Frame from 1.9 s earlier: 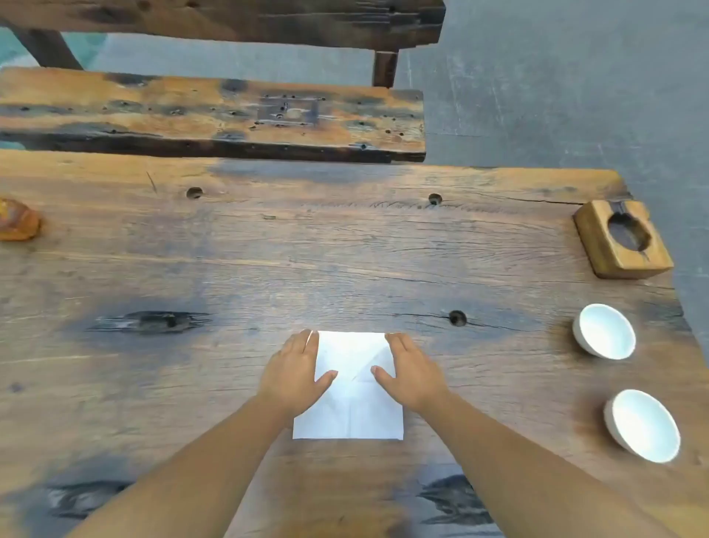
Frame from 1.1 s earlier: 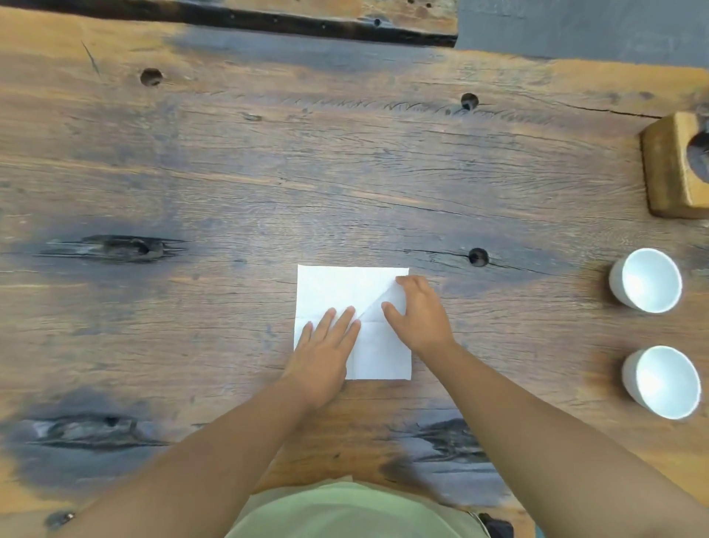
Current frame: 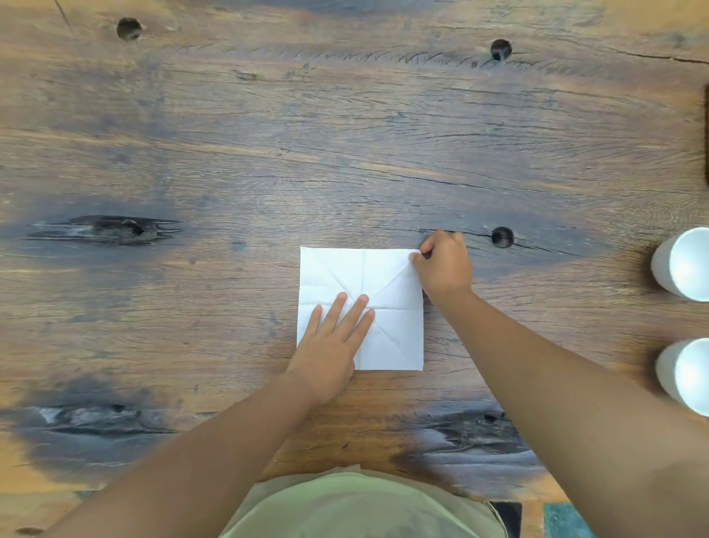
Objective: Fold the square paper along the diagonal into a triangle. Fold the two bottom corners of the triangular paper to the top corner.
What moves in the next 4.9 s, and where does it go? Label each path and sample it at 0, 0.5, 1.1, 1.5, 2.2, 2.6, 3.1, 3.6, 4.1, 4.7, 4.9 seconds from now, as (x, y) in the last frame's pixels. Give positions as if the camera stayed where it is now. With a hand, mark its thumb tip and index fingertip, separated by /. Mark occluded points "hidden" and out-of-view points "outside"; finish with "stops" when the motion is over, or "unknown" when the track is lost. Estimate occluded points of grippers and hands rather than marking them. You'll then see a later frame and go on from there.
white paper sheet: (361, 308) (364, 307) (369, 303) (373, 301) (365, 302) (338, 314) (322, 309) (324, 306) (324, 305) (324, 309) (328, 315)
left hand: (345, 351)/(368, 306) (350, 350)/(371, 303) (349, 348)/(368, 303) (350, 352)/(371, 307) (322, 353)/(332, 312) (312, 357)/(319, 317) (301, 356)/(308, 316) (296, 362)/(302, 320) (290, 359)/(301, 318) (287, 366)/(308, 322) (288, 365)/(309, 323)
right hand: (418, 255)/(423, 253) (409, 251)/(417, 251) (412, 252)/(417, 255) (412, 244)/(419, 248) (390, 248)/(401, 254) (360, 276)/(366, 281) (326, 329)/(330, 330) (325, 333)/(329, 330) (317, 359)/(318, 330) (336, 335)/(331, 320) (353, 333)/(345, 311)

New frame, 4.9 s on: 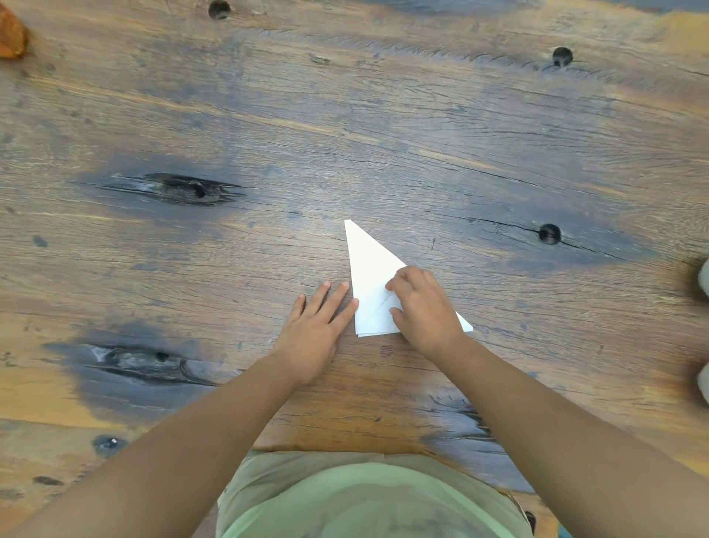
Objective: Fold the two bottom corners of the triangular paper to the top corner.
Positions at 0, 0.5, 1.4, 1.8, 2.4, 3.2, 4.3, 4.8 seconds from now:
white paper sheet: (377, 286) (378, 285) (390, 289) (398, 294) (400, 299) (409, 290) stops
left hand: (329, 333)/(355, 294) (344, 327)/(365, 288) (365, 343)/(388, 302) (382, 313)/(394, 272) (390, 310)/(400, 269) (385, 308)/(399, 269) (386, 307)/(400, 268) (385, 313)/(399, 270)
right hand: (397, 309)/(391, 287) (398, 318)/(391, 275) (414, 317)/(406, 273) (412, 307)/(401, 263) (414, 308)/(405, 262) (446, 306)/(452, 259) (458, 311)/(466, 262) (432, 308)/(435, 266)

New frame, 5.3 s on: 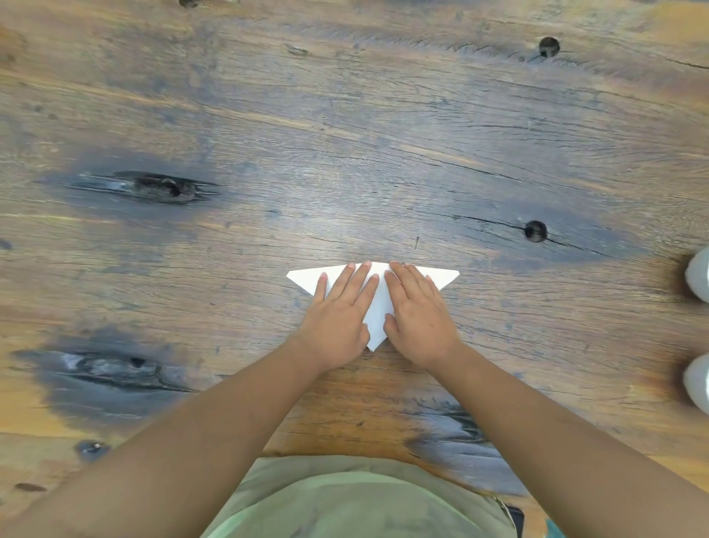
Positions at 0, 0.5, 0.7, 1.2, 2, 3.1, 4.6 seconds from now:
white paper sheet: (379, 297) (366, 304) (367, 304) (353, 295) (367, 299) (357, 294) (384, 290)
left hand: (362, 322)/(372, 274) (363, 315)/(365, 268) (365, 314)/(365, 269) (346, 315)/(329, 273) (366, 306)/(359, 265) (314, 312)/(301, 272) (370, 332)/(378, 296)
right hand: (390, 312)/(390, 269) (368, 306)/(361, 262) (370, 306)/(363, 262) (375, 309)/(366, 264) (378, 302)/(366, 264) (385, 302)/(367, 260) (435, 293)/(427, 262)

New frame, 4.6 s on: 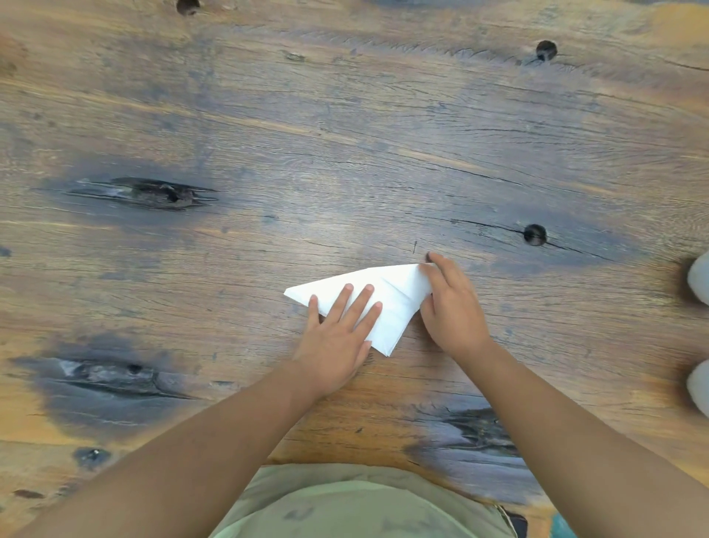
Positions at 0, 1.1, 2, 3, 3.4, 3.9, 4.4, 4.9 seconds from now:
white paper sheet: (382, 295) (378, 301) (382, 301) (392, 290) (376, 297) (368, 298) (360, 303) (370, 291)
left hand: (368, 337)/(375, 300) (363, 342)/(365, 302) (365, 341)/(370, 300) (384, 330)/(378, 292) (338, 345)/(346, 313) (356, 353)/(355, 312) (326, 338)/(332, 298) (312, 321)/(354, 285)
right hand: (433, 297)/(425, 266) (438, 273)/(442, 275) (426, 274)/(425, 273) (396, 258)/(400, 265) (385, 256)/(394, 262) (379, 271)/(382, 275) (367, 300)/(366, 299) (359, 323)/(358, 321)

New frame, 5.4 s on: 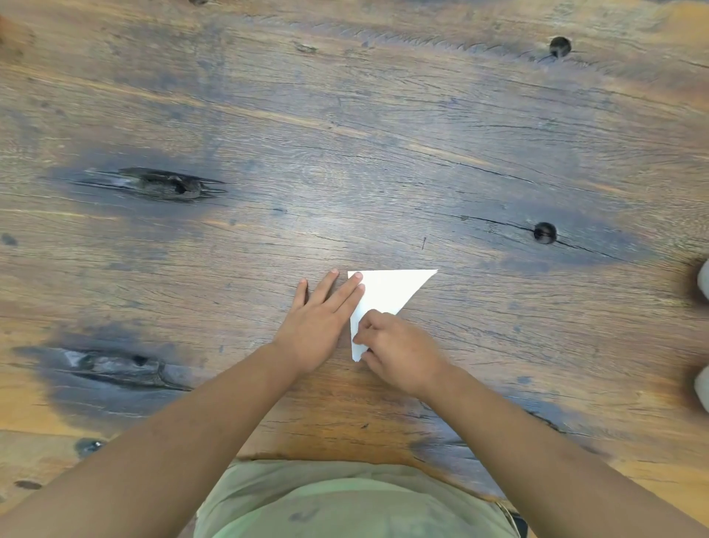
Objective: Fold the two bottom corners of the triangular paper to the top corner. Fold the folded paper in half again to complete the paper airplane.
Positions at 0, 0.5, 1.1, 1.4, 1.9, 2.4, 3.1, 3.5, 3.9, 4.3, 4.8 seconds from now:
white paper sheet: (382, 295) (378, 284) (389, 281) (376, 297) (381, 296) (391, 279) (382, 297) (380, 299) (380, 300) (382, 301) (384, 305)
left hand: (321, 317)/(359, 278) (329, 319)/(359, 278) (338, 324)/(359, 278) (339, 326)/(360, 277) (337, 325)/(359, 277) (341, 325)/(359, 278) (333, 323)/(359, 277) (333, 321)/(360, 278) (347, 322)/(367, 275) (361, 325)/(377, 275) (359, 320)/(381, 274)
right hand: (364, 349)/(354, 340) (379, 317)/(365, 300) (378, 327)/(364, 276) (398, 315)/(392, 272) (441, 309)/(438, 266) (366, 319)/(357, 272) (439, 314)/(433, 266) (419, 317)/(404, 274) (408, 337)/(396, 294) (399, 328)/(388, 289) (401, 314)/(383, 272)

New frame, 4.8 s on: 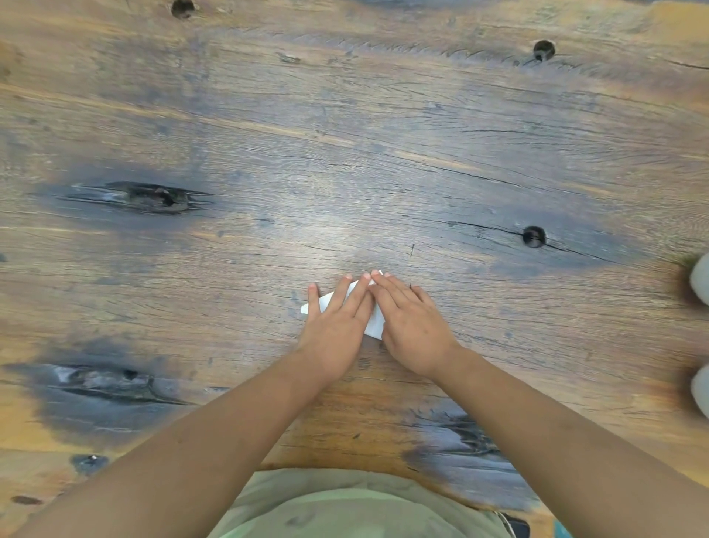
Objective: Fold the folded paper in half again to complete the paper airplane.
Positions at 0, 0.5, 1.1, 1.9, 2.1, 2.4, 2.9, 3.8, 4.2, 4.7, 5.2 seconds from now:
white paper sheet: (373, 313) (361, 307) (360, 308) (370, 309) (362, 309) (359, 309) (369, 313) (372, 305) (378, 297) (396, 285) (385, 297)
left hand: (349, 328)/(369, 281) (324, 340)/(335, 296) (324, 336)/(326, 299) (348, 329)/(360, 291) (321, 343)/(335, 306) (296, 356)/(314, 315) (316, 349)/(331, 312) (334, 345)/(357, 313) (342, 339)/(370, 295) (357, 329)/(379, 283) (342, 325)/(358, 277)
right hand: (390, 322)/(371, 280) (389, 322)/(372, 283) (390, 318)/(373, 279) (390, 319)/(372, 279) (389, 318)/(373, 280) (391, 319)/(374, 280) (415, 297)/(409, 273) (417, 301)/(422, 299) (413, 280)/(421, 270) (427, 268)/(427, 267) (415, 288)/(411, 286)

